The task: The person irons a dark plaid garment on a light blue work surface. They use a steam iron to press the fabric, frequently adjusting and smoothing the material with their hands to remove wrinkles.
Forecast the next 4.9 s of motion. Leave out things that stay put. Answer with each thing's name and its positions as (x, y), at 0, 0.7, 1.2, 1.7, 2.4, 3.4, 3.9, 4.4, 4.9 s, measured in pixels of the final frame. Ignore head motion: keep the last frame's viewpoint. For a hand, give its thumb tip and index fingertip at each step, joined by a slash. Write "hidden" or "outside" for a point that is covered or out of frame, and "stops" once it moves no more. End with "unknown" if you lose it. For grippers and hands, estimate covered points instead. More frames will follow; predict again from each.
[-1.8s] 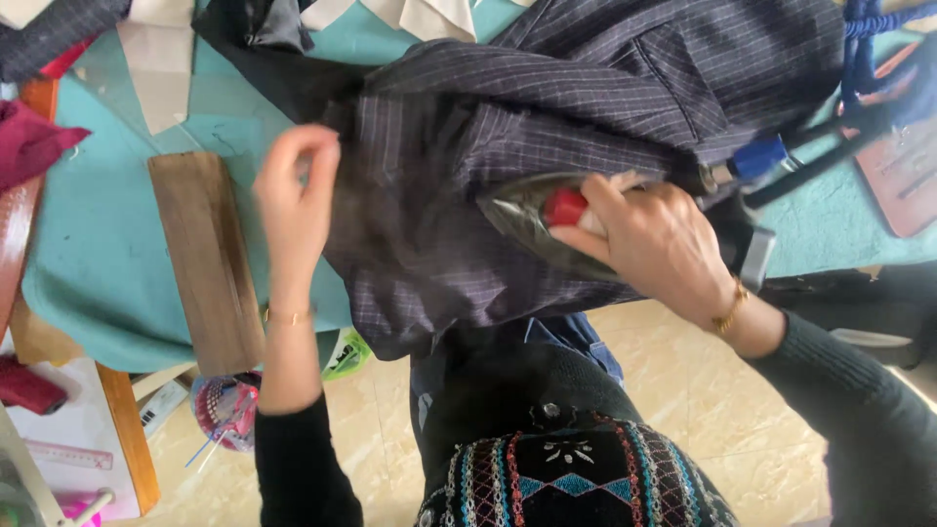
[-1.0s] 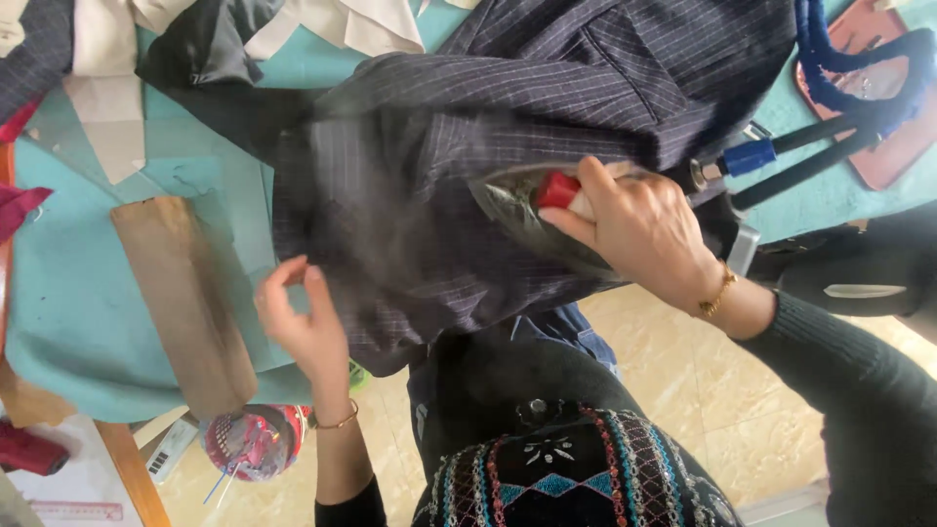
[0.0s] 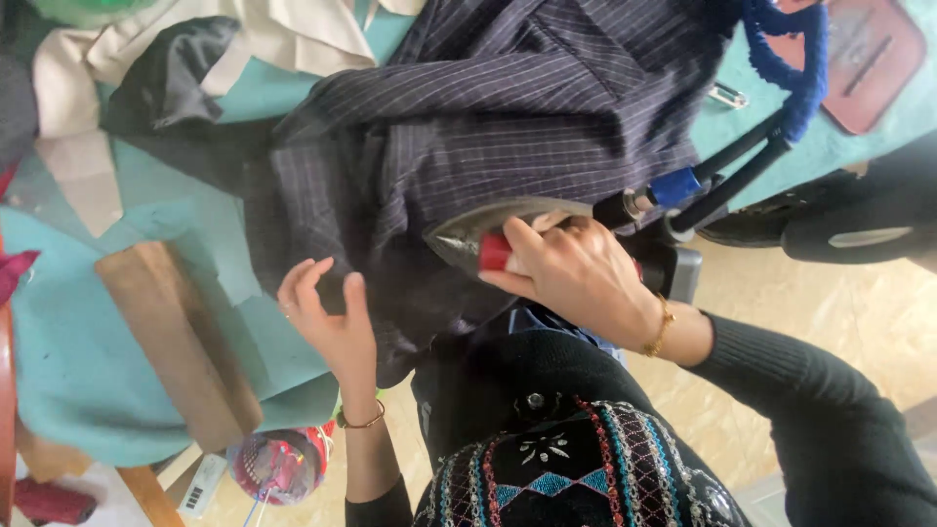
steam iron with red-tipped handle: (556, 252) (545, 198) (546, 186) (532, 170) (657, 244) (904, 64) (891, 69) stops
dark plaid jacket: (483, 176) (464, 178) (466, 170) (466, 170) (466, 170) (479, 168) (487, 166) (464, 169) (412, 187)
left hand: (353, 271)/(331, 263) (342, 267)/(338, 260) (372, 283)/(334, 288) (315, 307)/(317, 303) (342, 328)/(343, 325) (334, 194)/(335, 188) (370, 184)/(359, 199) (253, 171)/(265, 197) (159, 205)/(177, 232)
right hand: (483, 274)/(518, 239) (472, 209)/(507, 173) (478, 200)/(518, 165) (462, 190)/(514, 154) (628, 291)/(647, 250) outside outside outside (668, 6)/(665, 37)

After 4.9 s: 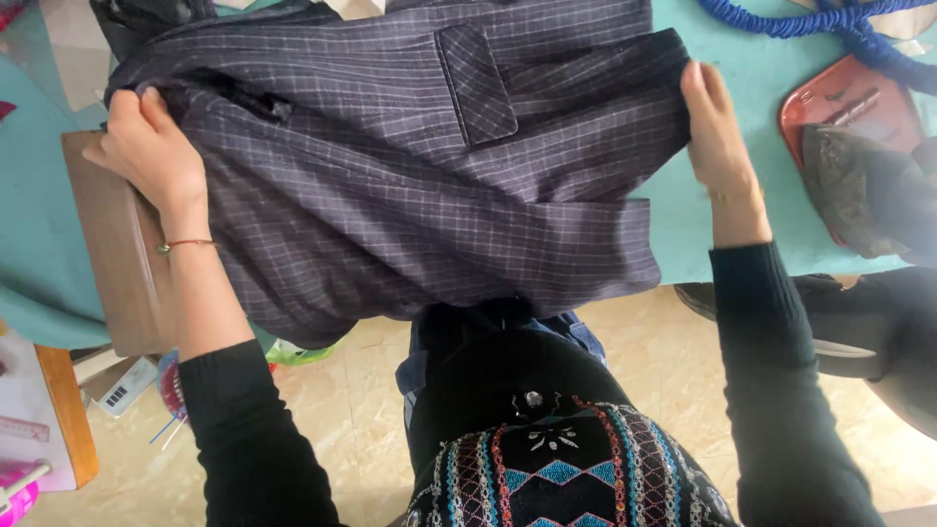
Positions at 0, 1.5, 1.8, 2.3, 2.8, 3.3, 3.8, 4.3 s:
dark plaid jacket: (410, 161) (428, 142) (402, 158) (400, 163) (399, 158) (401, 163) (404, 157) (416, 156)
left hand: (143, 93)/(152, 125) outside (108, 48)/(114, 77) (122, 78)/(120, 107) (127, 99)/(122, 131) (134, 103)/(126, 130) (138, 103)/(129, 126) (159, 140)/(170, 139)
right hand: (693, 63)/(682, 93) (643, 33)/(652, 46) (654, 133)/(670, 127) (638, 257)/(640, 241) (636, 203)/(663, 231) (557, 244)/(560, 197) (546, 115)/(552, 86) (551, 74)/(566, 82)

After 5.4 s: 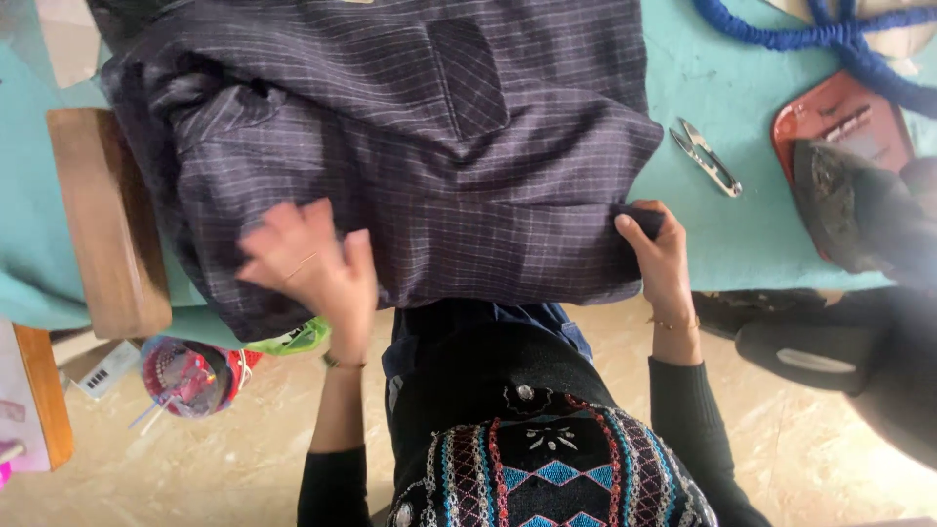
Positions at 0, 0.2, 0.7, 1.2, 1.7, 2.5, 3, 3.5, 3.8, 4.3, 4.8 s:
dark plaid jacket: (395, 154) (397, 162) (417, 163) (411, 154) (411, 156) (350, 181) (390, 167) (384, 160) (393, 157) (386, 162) (385, 164)
wooden tailor's clapper block: (108, 222) (108, 222) (78, 209) (27, 239) stops
clear plastic ruler: hidden hidden hidden (117, 152) (80, 138) (71, 132) (63, 126) stops
left hand: (368, 230)/(328, 206) (245, 280)/(167, 312) (152, 254)/(52, 257) (150, 213)/(167, 227) (124, 155)/(84, 131) outside (171, 96)/(165, 119) (113, 99)/(131, 133) (133, 101)/(142, 139) (142, 130)/(150, 159) (149, 136)/(151, 158)
right hand: (615, 217)/(627, 213) (616, 210)/(623, 209) (612, 203)/(618, 197) (611, 201)/(616, 192) (615, 203)/(621, 195) (680, 126)/(692, 143) (626, 169)/(644, 159) (676, 26)/(686, 6) (613, 125)/(611, 101) (605, 188)/(617, 183) (546, 214)/(553, 150)

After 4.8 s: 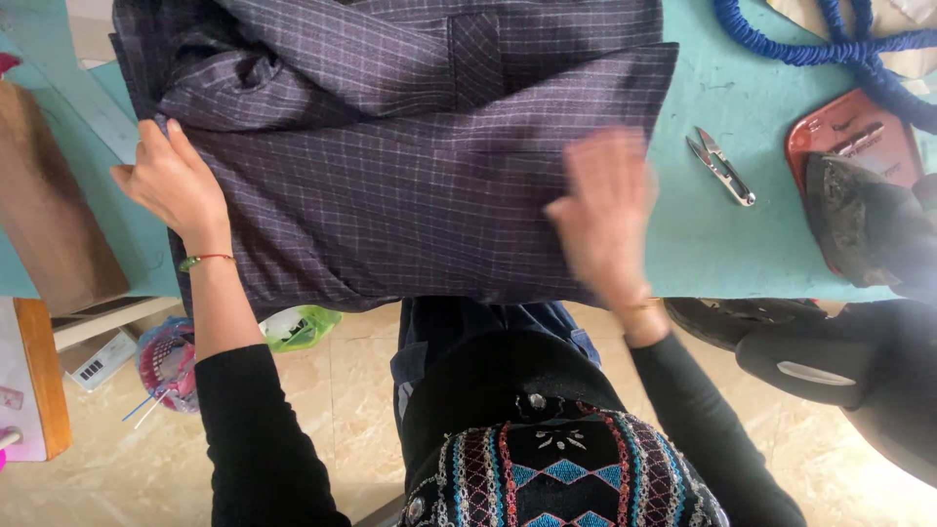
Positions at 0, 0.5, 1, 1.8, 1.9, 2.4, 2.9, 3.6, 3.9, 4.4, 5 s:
steam iron with red-tipped handle: (881, 222) (881, 222) (902, 231) (556, 179) (584, 186) (562, 188) (675, 210) (642, 208) (625, 194) (595, 222) (652, 207)
dark plaid jacket: (403, 158) (399, 153) (393, 157) (402, 157) (402, 157) (397, 157) (386, 156) (379, 157) (376, 156) (379, 154) (384, 156)
left hand: (168, 120)/(168, 142) (169, 127)/(165, 148) (164, 131)/(163, 152) (156, 127)/(165, 161) (157, 128)/(166, 162) (161, 131)/(168, 160) (155, 132)/(163, 161) (157, 133)/(162, 161) (156, 133)/(159, 159) (156, 133)/(164, 165) (156, 134)/(166, 165)
right hand: (561, 214)/(571, 151) (605, 208)/(608, 151) outside/(932, 197) (504, 190)/(561, 170) (539, 194)/(587, 173) (502, 200)/(556, 172) (623, 211)/(669, 189) (565, 220)/(630, 182) (549, 202)/(604, 175) (512, 240)/(573, 213) (599, 204)/(652, 180)

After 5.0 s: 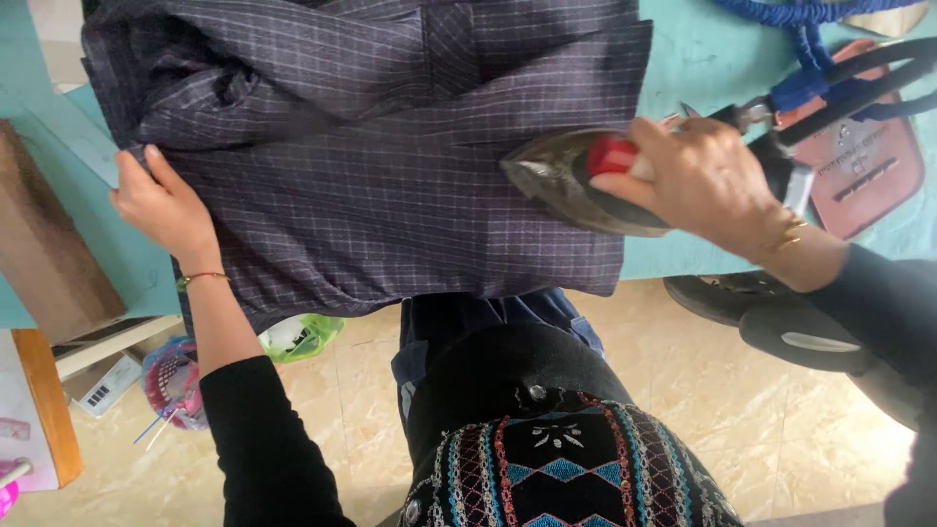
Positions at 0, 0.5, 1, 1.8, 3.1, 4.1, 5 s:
steam iron with red-tipped handle: (647, 179) (556, 163) (745, 212) (890, 173) (890, 173) (890, 173) (784, 155)
left hand: (142, 148)/(154, 179) (144, 149)/(155, 179) (143, 149)/(147, 177) (142, 145)/(145, 171) (84, 157)/(86, 203) (122, 173)/(118, 217) (143, 170)/(148, 201)
right hand: (593, 182)/(645, 153) (479, 177)/(534, 137) (719, 217)/(755, 191) (779, 189)/(781, 142) (639, 223)/(627, 228) (623, 170)/(626, 112) (786, 119)/(807, 114)

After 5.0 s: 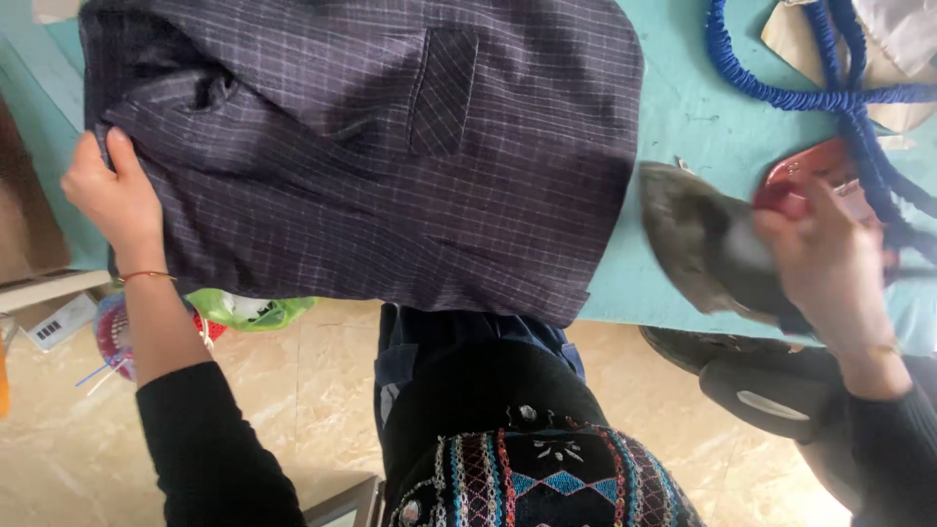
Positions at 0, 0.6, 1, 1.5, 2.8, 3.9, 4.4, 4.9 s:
steam iron with red-tipped handle: (754, 249) (662, 191) (568, 178) (582, 221) (589, 159) (657, 182) (815, 271) (835, 254)
dark plaid jacket: (366, 164) (369, 157) (363, 156) (367, 154) (361, 140) (355, 148) (349, 157) (340, 154)
right hand: (764, 213)/(785, 212) (633, 160)/(673, 153) (516, 173)/(560, 141) (514, 251)/(565, 211) (542, 105)/(606, 108) (634, 115)/(679, 123) (844, 247)/(848, 226) (858, 222)/(862, 228)

